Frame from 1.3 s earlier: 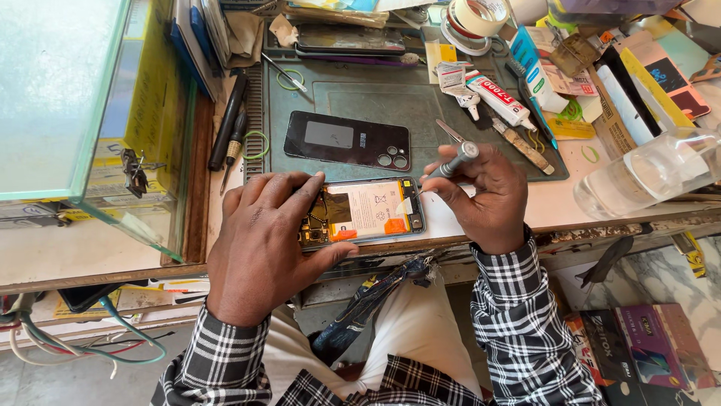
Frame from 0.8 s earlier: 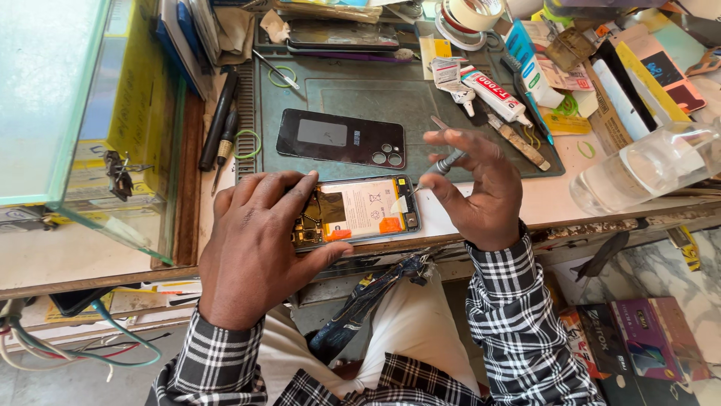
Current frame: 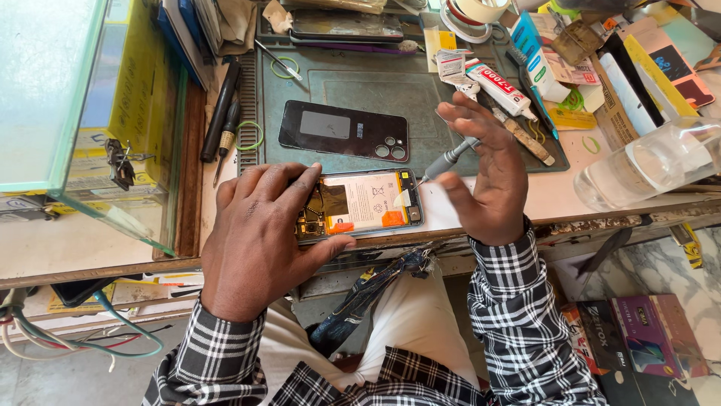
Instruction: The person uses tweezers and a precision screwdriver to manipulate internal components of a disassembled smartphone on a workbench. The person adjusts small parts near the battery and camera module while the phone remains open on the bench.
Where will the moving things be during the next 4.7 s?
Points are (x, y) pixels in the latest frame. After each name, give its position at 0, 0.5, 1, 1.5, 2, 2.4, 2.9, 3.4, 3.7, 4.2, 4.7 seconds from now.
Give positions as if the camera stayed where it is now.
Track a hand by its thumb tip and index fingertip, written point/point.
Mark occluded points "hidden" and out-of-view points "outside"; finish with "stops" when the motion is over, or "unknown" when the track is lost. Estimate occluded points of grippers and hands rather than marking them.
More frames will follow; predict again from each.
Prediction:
right hand: (443, 169)/(456, 125) (445, 166)/(458, 119) (450, 168)/(461, 121) (444, 171)/(462, 115) (435, 173)/(463, 117) (438, 172)/(464, 109) (445, 171)/(496, 99) (453, 168)/(463, 148) (456, 167)/(461, 148) (435, 162)/(469, 123) (428, 162)/(463, 115)

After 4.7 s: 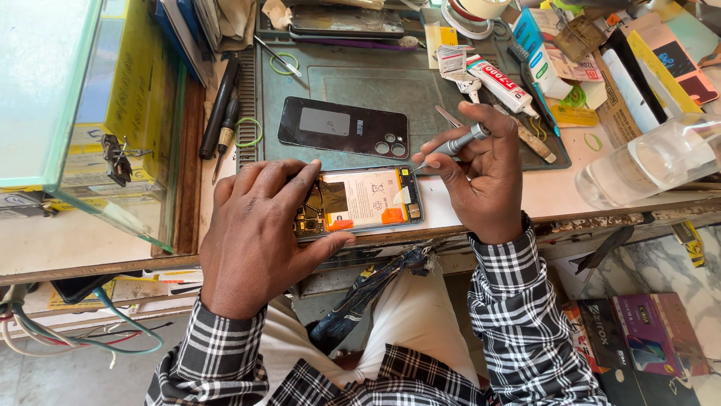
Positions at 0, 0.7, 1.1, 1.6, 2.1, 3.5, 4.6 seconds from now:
grey precision screwdriver: (452, 148) (438, 137) (445, 140) stops
right hand: (428, 159)/(463, 111) (420, 152)/(436, 97) (425, 148)/(453, 89) (440, 147)/(455, 81) (441, 151)/(457, 97) (460, 152)/(458, 100) (432, 152)/(462, 89)

